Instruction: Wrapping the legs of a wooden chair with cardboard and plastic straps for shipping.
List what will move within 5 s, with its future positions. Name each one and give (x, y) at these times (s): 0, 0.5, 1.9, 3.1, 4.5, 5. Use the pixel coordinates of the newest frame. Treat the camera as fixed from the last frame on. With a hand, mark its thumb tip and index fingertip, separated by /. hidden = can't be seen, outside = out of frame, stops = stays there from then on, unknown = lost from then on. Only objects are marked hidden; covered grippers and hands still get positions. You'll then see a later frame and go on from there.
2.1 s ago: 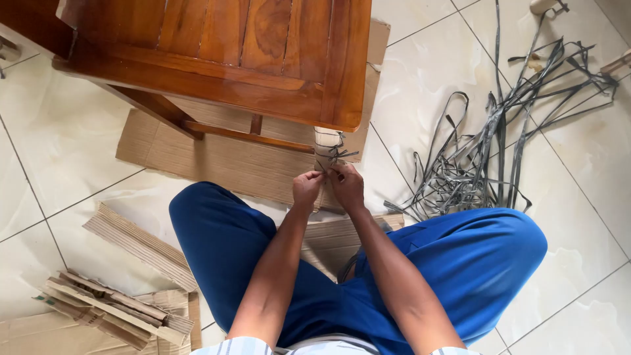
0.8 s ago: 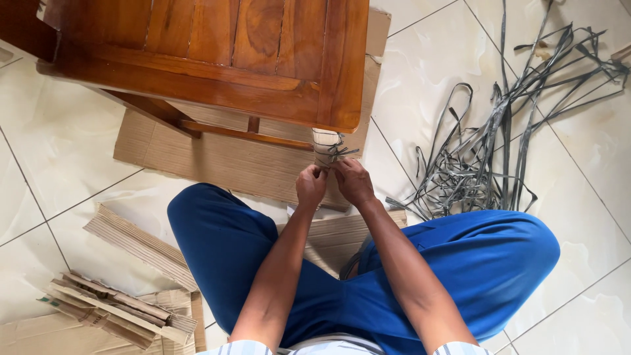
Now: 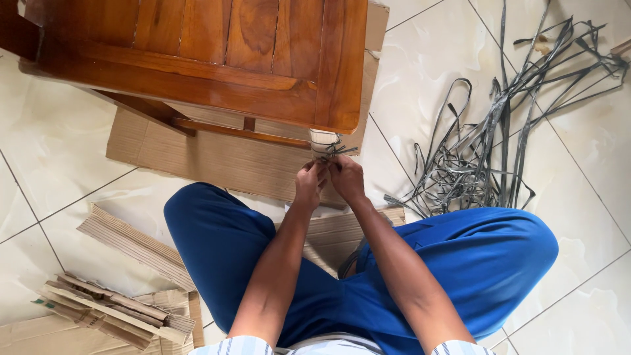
left hand: (323, 161)/(320, 161) (328, 165)/(326, 161) (322, 174)/(328, 168) (318, 174)/(321, 169) (322, 163)/(321, 163) (319, 164)/(318, 164)
right hand: (329, 164)/(329, 162) (329, 167)/(325, 164) (339, 151)/(345, 154) (338, 163)/(336, 159) (328, 165)/(326, 162) (327, 165)/(324, 164)

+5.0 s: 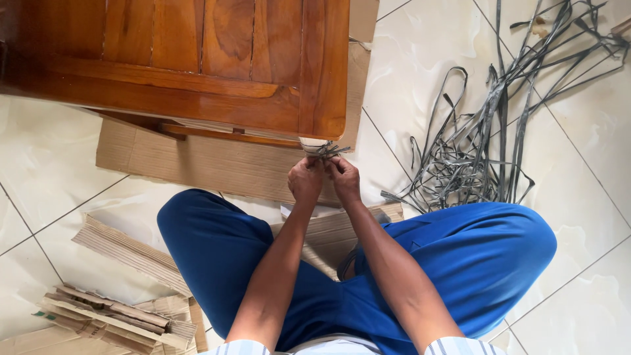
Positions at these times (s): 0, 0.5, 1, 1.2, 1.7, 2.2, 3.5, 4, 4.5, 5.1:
right hand: (327, 163)/(324, 162) (326, 164)/(324, 160) (326, 159)/(330, 157) (327, 159)/(330, 159) (328, 159)/(330, 158) (326, 164)/(326, 159) (332, 161)/(329, 163) (327, 169)/(326, 166) (337, 167)/(333, 161) (341, 157)/(342, 159)

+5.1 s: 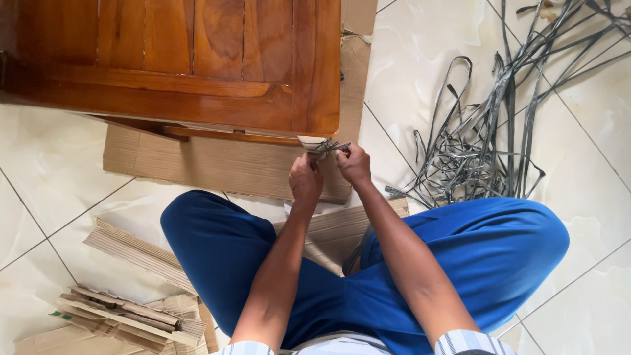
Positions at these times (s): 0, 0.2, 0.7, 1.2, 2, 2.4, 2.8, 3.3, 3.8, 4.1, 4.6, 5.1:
left hand: (314, 164)/(314, 164) (315, 163)/(314, 166) (324, 167)/(324, 166) (321, 160)/(321, 160) (321, 160)/(319, 161) (320, 159)/(320, 163) (317, 162)/(325, 163) (327, 162)/(325, 158) (321, 164)/(321, 161) (320, 161)/(319, 159) stops
right hand: (337, 153)/(339, 155) (328, 157)/(326, 152) (327, 162)/(324, 157) (328, 161)/(325, 159) (327, 157)/(330, 156) (327, 159)/(325, 154) (324, 157)/(323, 154) (330, 153)/(327, 157) (329, 157)/(327, 159) (327, 161)/(326, 159) (337, 153)/(336, 158) (340, 151)/(338, 156)

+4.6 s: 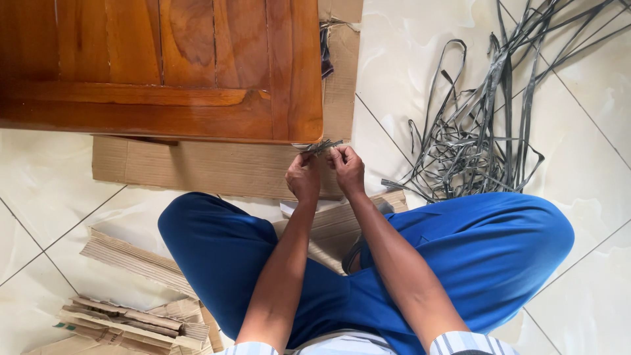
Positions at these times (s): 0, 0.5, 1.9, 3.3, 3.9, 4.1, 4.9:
gray plastic strap: (320, 152) (322, 152) (315, 140) stops
gray plastic strap: hidden hidden (411, 162) (341, 173) (339, 175) (336, 170) (346, 172)
left hand: (313, 156)/(313, 155) (312, 158)/(313, 156) (345, 180)/(345, 174) (340, 167)/(336, 167) (337, 167)/(333, 163) (337, 166)/(334, 163) (345, 167)/(347, 171)
right hand: (332, 149)/(331, 154) (336, 147)/(334, 152) (401, 168)/(406, 163) (344, 176)/(343, 176) (415, 154)/(413, 156) (412, 162)/(428, 164) (348, 171)/(347, 170)

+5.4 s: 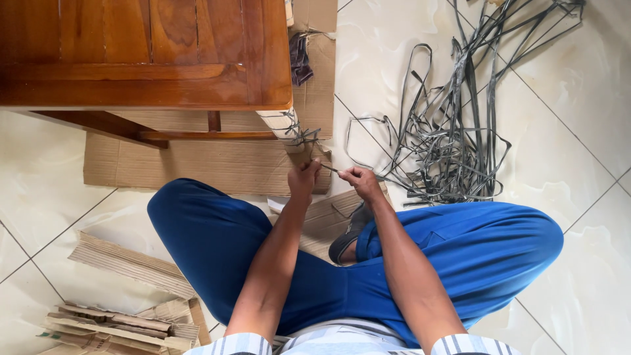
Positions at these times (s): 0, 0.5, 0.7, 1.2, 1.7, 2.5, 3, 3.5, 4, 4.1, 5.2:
gray plastic strap: (330, 169) (329, 169) (325, 157) (322, 135) (303, 131) (300, 144) (302, 159) (301, 169) (303, 170) (303, 170) (303, 165)
left hand: (319, 162)/(317, 169) (319, 169)/(318, 173) (301, 158)/(302, 161) (283, 137)/(278, 135) (289, 137)/(284, 139) (279, 156)/(275, 163) (287, 161)/(282, 163) (295, 166)/(293, 167) (302, 164)/(298, 165) (303, 164)/(297, 166) (303, 167)/(303, 163)
right hand: (338, 173)/(341, 176) (339, 171)/(342, 173) (352, 161)/(354, 164) (334, 124)/(335, 128) (303, 131)/(302, 131) (301, 143)/(300, 142) (314, 157)/(314, 157) (307, 175)/(307, 176) (307, 182)/(304, 180) (307, 183)/(305, 181) (306, 155)/(304, 153)

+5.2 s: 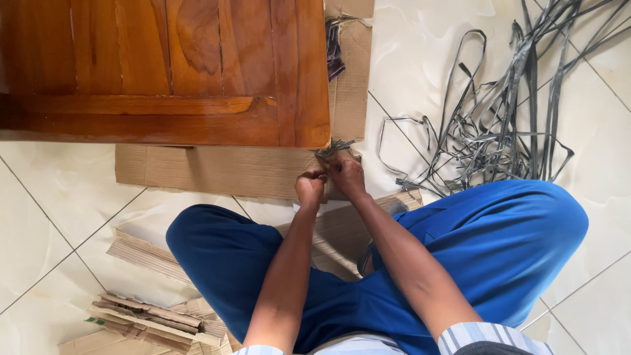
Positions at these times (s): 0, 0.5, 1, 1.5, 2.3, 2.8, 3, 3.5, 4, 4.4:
left hand: (326, 172)/(326, 167) (322, 172)/(320, 173) (319, 173)/(318, 175) (323, 175)/(318, 180) (320, 173)/(319, 176) (311, 170)/(318, 169) (312, 170)/(320, 170) (321, 187)/(321, 173) stops
right hand: (330, 165)/(327, 162) (329, 170)/(323, 166) (328, 173)/(322, 170) (331, 177)/(329, 178) (325, 177)/(325, 176) (329, 172)/(328, 174) (329, 172)/(328, 171) (324, 174)/(325, 173) stops

